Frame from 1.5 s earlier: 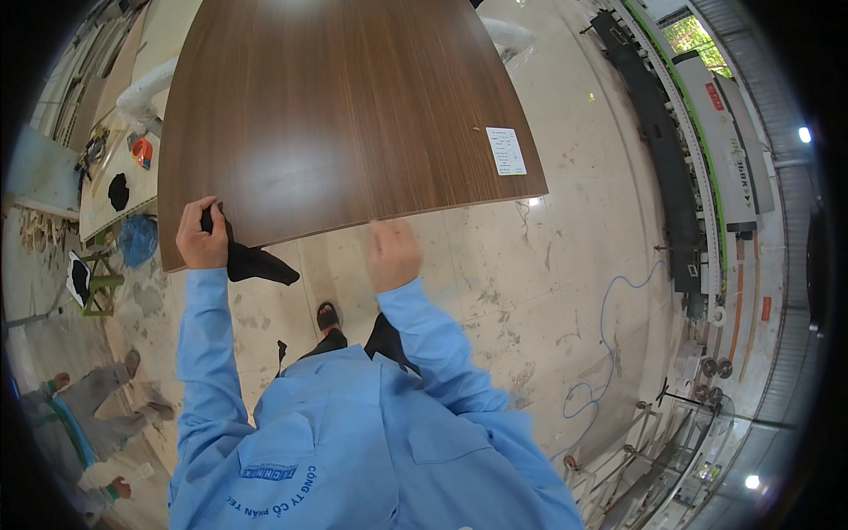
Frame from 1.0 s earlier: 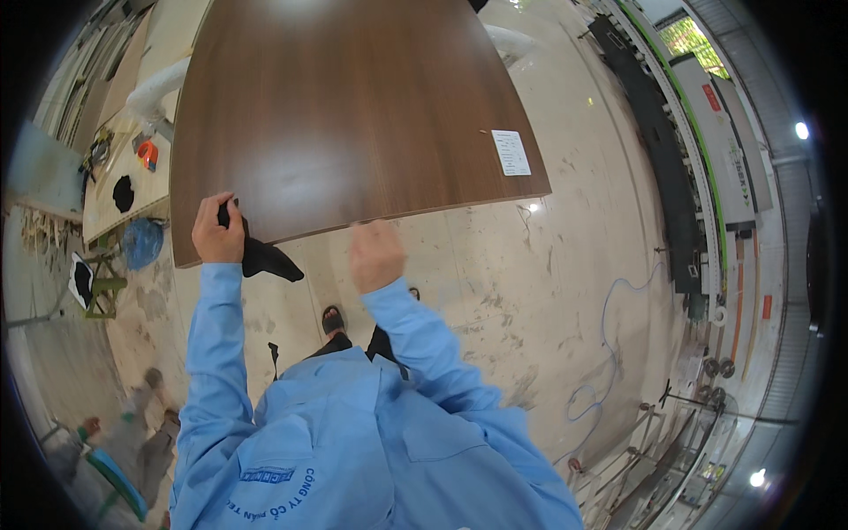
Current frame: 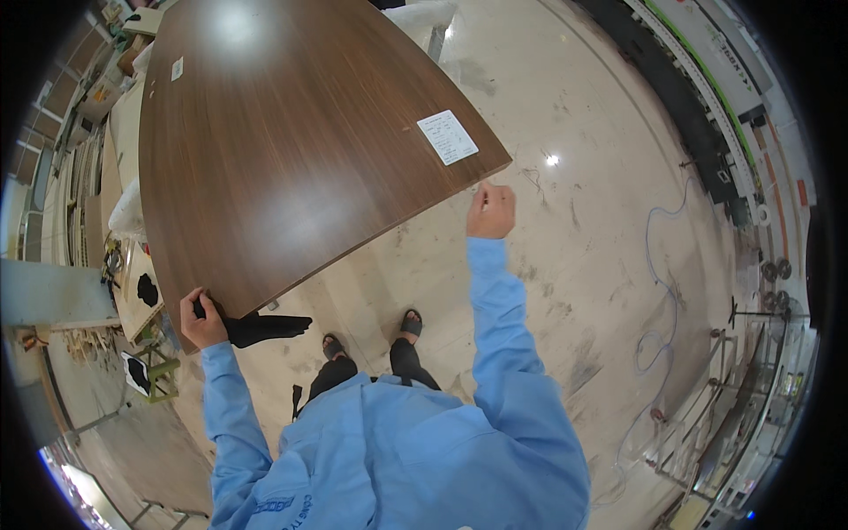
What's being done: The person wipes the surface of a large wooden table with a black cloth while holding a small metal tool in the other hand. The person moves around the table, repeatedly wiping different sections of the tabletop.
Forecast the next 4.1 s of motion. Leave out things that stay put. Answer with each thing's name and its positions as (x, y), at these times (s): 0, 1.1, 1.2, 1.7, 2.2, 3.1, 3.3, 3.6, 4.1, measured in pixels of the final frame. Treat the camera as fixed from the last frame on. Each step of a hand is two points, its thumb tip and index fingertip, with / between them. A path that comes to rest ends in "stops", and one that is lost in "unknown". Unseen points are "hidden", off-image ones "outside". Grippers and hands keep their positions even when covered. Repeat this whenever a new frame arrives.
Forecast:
black cloth: (254, 327) (252, 321) (252, 320) (250, 319) (250, 320) (510, 197) (552, 230) (508, 239) (316, 294)
small flat metal tool: (484, 193) (433, 200) (384, 232) (304, 287) (531, 153) (517, 303) (550, 302) (567, 270) (464, 210)
right hand: (473, 192)/(476, 188) (432, 210)/(432, 209) (401, 232)/(400, 232) (330, 275)/(328, 272) (514, 166)/(519, 165) (515, 306)/(518, 304) (542, 310)/(544, 308) (562, 274)/(565, 270) (476, 203)/(476, 199)

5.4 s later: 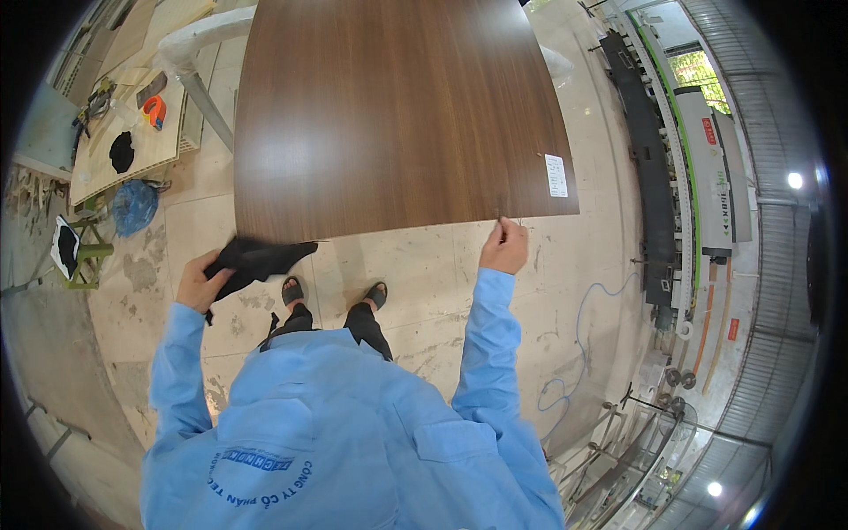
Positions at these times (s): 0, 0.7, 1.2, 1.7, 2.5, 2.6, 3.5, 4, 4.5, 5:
black cloth: (252, 261) (276, 254) (252, 266) (257, 262) (260, 263) (260, 260) (238, 261) (212, 263) (231, 261) (262, 265)
small flat metal tool: (501, 219) (388, 224) (415, 230) (393, 226) (416, 225) (366, 236) (308, 233) (259, 251) (306, 250) (290, 249)
left hand: (224, 268)/(222, 255) (263, 230)/(255, 210) (251, 236)/(244, 217) (262, 246)/(262, 216) (280, 250)/(280, 215) (282, 250)/(283, 214) (230, 254)/(237, 247) (213, 250)/(218, 248) (235, 242)/(244, 243) (256, 244)/(258, 238)
right hand: (489, 224)/(492, 219) (406, 237)/(407, 227) (411, 244)/(412, 233) (403, 240)/(406, 230) (411, 233)/(412, 235) (367, 246)/(367, 247) (315, 244)/(315, 239) (277, 259)/(273, 254) (309, 258)/(312, 256) (318, 252)/(319, 249)

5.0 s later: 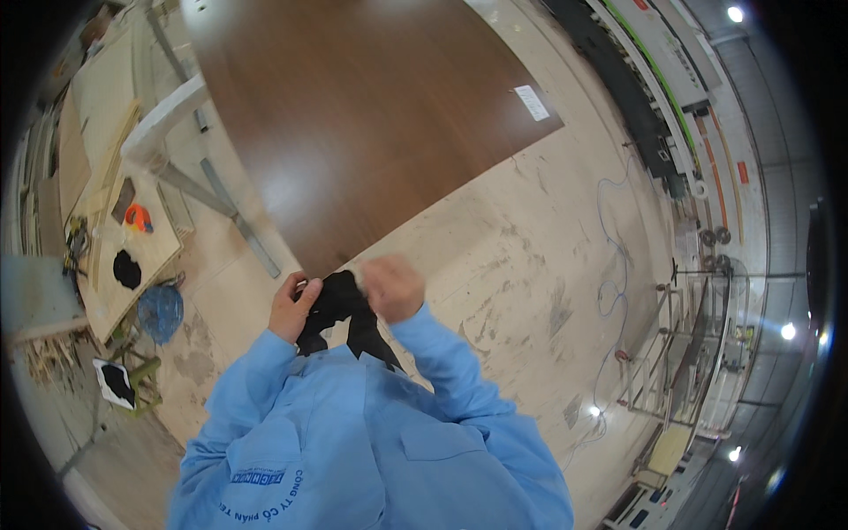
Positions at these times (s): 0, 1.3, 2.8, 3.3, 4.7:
black cloth: (331, 297) (300, 303) (324, 299) (339, 303) (258, 322)
small flat metal tool: (354, 270) (549, 132) (469, 207) (554, 127) (315, 336)
left hand: (319, 282)/(314, 276) (274, 293)/(264, 283) (296, 274)/(290, 267) (298, 291)/(281, 276) (250, 300)/(253, 295)
right hand: (379, 260)/(379, 258) (545, 138)/(549, 136) (471, 213)/(475, 210) (558, 135)/(557, 132) (328, 320)/(318, 315)

